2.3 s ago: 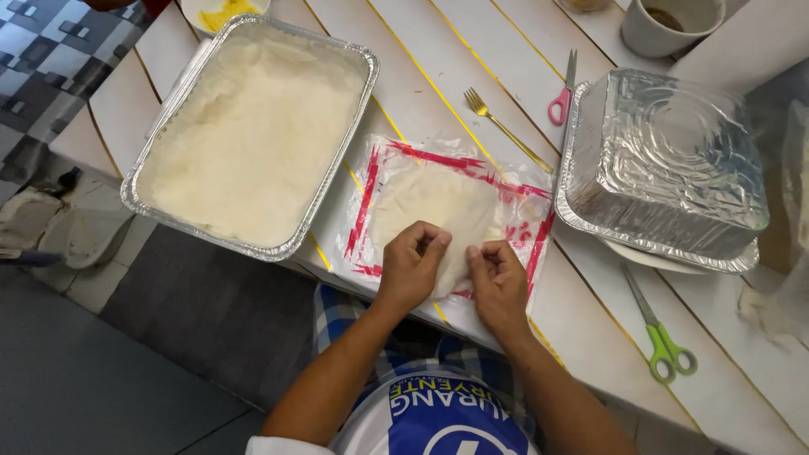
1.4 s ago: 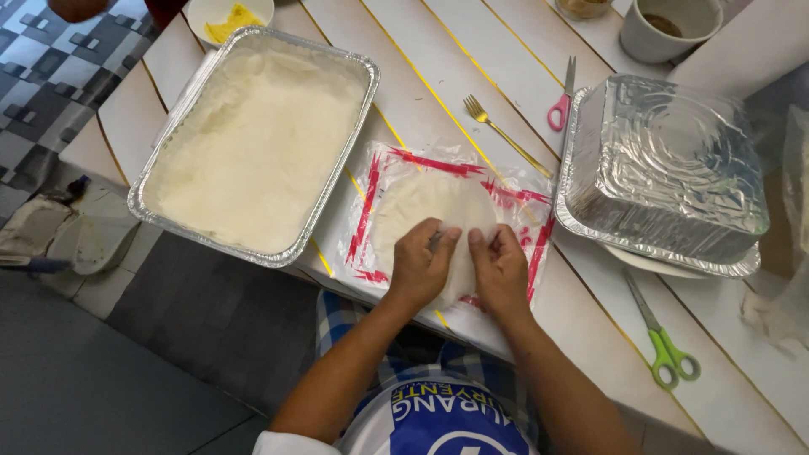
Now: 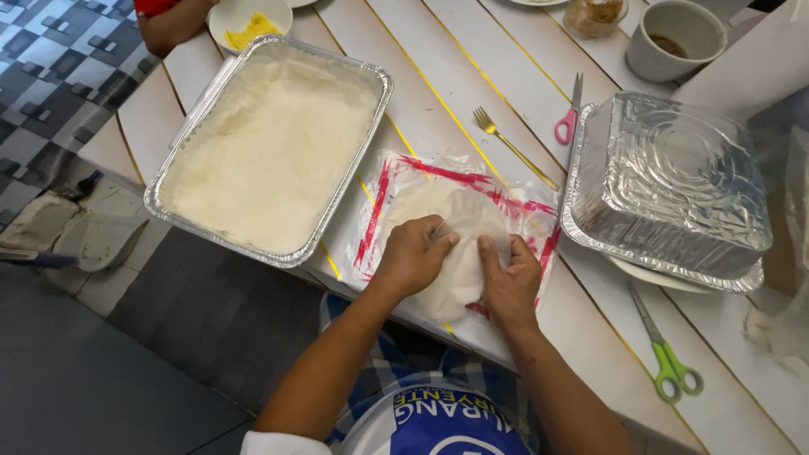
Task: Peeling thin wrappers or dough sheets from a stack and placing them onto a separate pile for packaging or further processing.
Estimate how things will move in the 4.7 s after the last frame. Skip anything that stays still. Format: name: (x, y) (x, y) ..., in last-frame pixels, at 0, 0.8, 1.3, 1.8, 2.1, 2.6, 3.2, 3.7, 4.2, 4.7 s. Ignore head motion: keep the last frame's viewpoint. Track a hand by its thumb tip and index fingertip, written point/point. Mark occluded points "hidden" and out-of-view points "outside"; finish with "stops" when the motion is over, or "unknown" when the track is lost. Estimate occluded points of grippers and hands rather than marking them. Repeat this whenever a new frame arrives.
thin translucent round wrapper: (460, 253) (456, 267) (445, 255) (450, 258) (446, 251) (440, 249) (441, 233) (456, 215) (451, 229) (433, 242)
left hand: (448, 235)/(447, 241) (476, 256)/(485, 245) (427, 256)/(410, 255) (442, 253)/(424, 265) (439, 244)/(425, 258) (427, 236)/(413, 245) (428, 212)/(427, 214) (444, 205)/(444, 194) (440, 223)/(439, 212) (422, 227)/(412, 237)
right hand: (479, 235)/(483, 243) (465, 269)/(480, 234) (466, 263)/(468, 265) (468, 238)/(465, 239) (456, 238)/(457, 240) (456, 232)/(459, 239) (461, 223)/(464, 229) (481, 240)/(484, 238) (462, 238)/(465, 225) (445, 238)/(445, 238)

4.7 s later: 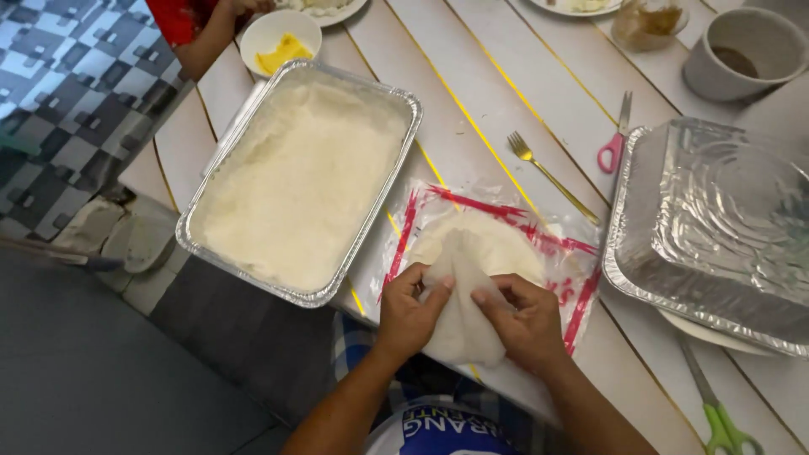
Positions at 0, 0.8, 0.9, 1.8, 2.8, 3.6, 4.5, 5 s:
thin translucent round wrapper: (463, 297) (462, 302) (465, 306) (465, 304) (451, 293) (463, 294) (471, 285) (464, 278)
left hand: (451, 280)/(440, 290) (439, 286)/(435, 296) (446, 293)/(439, 298) (435, 273)/(434, 290) (413, 263)/(409, 279) (450, 275)/(439, 283) (437, 264)/(425, 269) (428, 255)/(419, 255)
right hand: (475, 295)/(475, 292) (476, 292)/(484, 287) (474, 285)/(482, 284) (503, 275)/(502, 284) (487, 294)/(492, 295) (475, 286)/(485, 290) (503, 279)/(509, 287) (504, 274)/(511, 280)

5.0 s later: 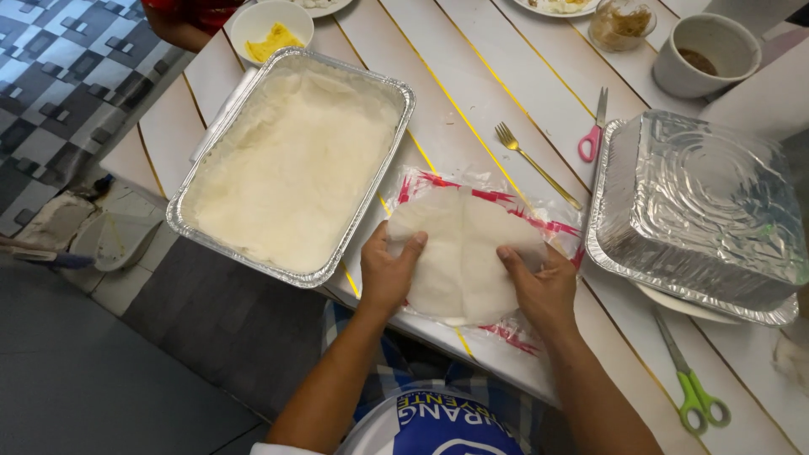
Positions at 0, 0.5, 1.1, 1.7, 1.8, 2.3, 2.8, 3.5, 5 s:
thin translucent round wrapper: (463, 254) (465, 246) (466, 259) (466, 266) (463, 270) (465, 253) (465, 248) (465, 255) (477, 271)
left hand: (429, 232)/(419, 232) (424, 227)/(417, 224) (434, 227)/(423, 227) (446, 237)/(438, 239) (439, 232)/(433, 236) (421, 218)/(416, 226) (415, 209)/(411, 220) (407, 230)/(405, 237) (445, 225)/(435, 230)
right hand: (500, 250)/(506, 255) (506, 240)/(511, 248) (495, 261)/(498, 256) (510, 256)/(504, 243) (498, 258)/(501, 252) (513, 246)/(513, 247) (518, 242)/(518, 246) (533, 244)/(536, 246) (519, 258)/(521, 267)

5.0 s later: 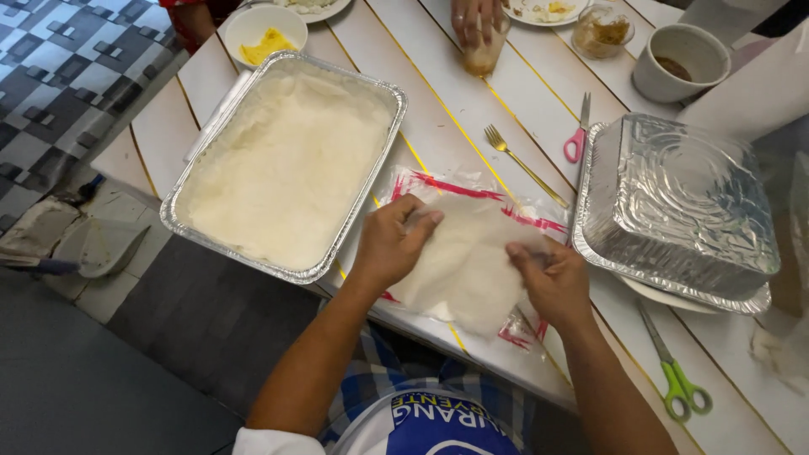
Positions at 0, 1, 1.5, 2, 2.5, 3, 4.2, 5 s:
thin translucent round wrapper: (468, 262) (467, 263) (464, 263) (480, 272) (484, 280) (493, 259) (497, 262) (500, 254)
left hand: (436, 217)/(427, 222) (408, 225)/(405, 233) (402, 222)/(399, 233) (430, 249)/(413, 211) (453, 266)/(445, 246) (462, 276)/(462, 253) (460, 273)/(457, 247) (462, 267)/(459, 240)
right hand: (508, 248)/(510, 257) (517, 250)/(517, 255) (513, 248)/(515, 253) (503, 242)/(503, 237) (486, 293)/(498, 269) (512, 236)/(517, 245) (514, 240)/(522, 221) (514, 234)/(525, 239)

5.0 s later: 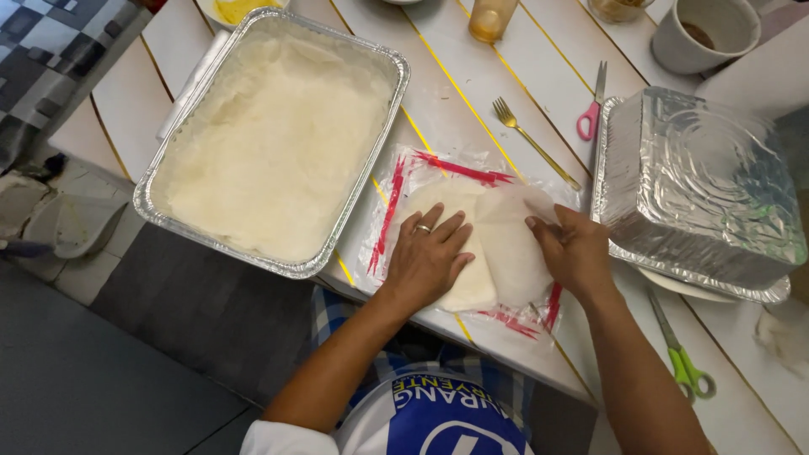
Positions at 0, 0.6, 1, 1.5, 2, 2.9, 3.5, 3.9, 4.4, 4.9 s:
thin translucent round wrapper: (513, 243) (511, 250) (517, 247) (519, 230) (513, 231) (482, 205) (487, 228) (483, 230) (484, 220) (481, 214)
left hand: (473, 257)/(470, 228) (483, 263)/(484, 201) (506, 255)/(529, 210) (505, 232)/(521, 204) (520, 193)/(512, 179) (469, 162)/(451, 168) (463, 195)/(459, 182) (465, 184)/(456, 186) (459, 175)/(453, 178) (442, 166)/(436, 171)
right hand: (530, 222)/(541, 227) (517, 227)/(516, 214) (519, 250)/(512, 214) (523, 226)/(537, 195) (497, 239)/(522, 226) (505, 226)/(511, 222) (515, 204)/(519, 205) (517, 210)/(524, 215) (522, 216)/(526, 221) (525, 217)/(528, 223)

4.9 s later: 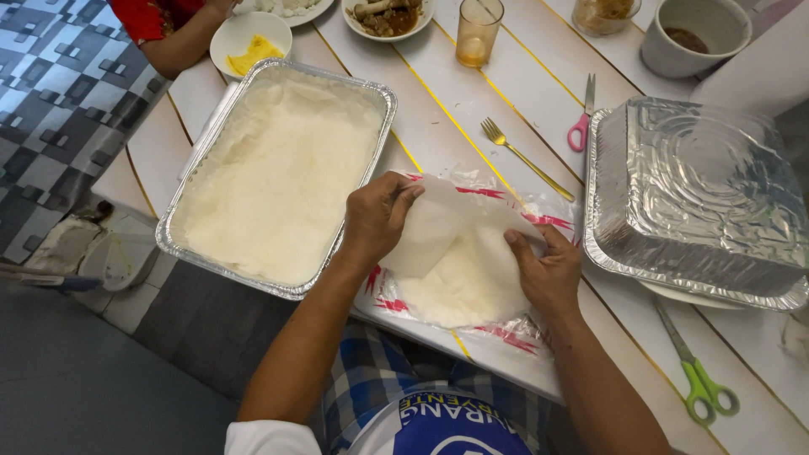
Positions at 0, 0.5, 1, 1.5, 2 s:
thin translucent round wrapper: (460, 231) (459, 230) (455, 228) (479, 238) (486, 245)
left hand: (418, 188)/(414, 193) (408, 184)/(402, 192) (388, 179)/(380, 187) (402, 228)/(400, 236) (394, 336)/(382, 329)
right hand: (503, 231)/(509, 237) (517, 231)/(523, 239) (517, 225)/(525, 233) (509, 229)/(520, 233) (508, 233)/(513, 229)

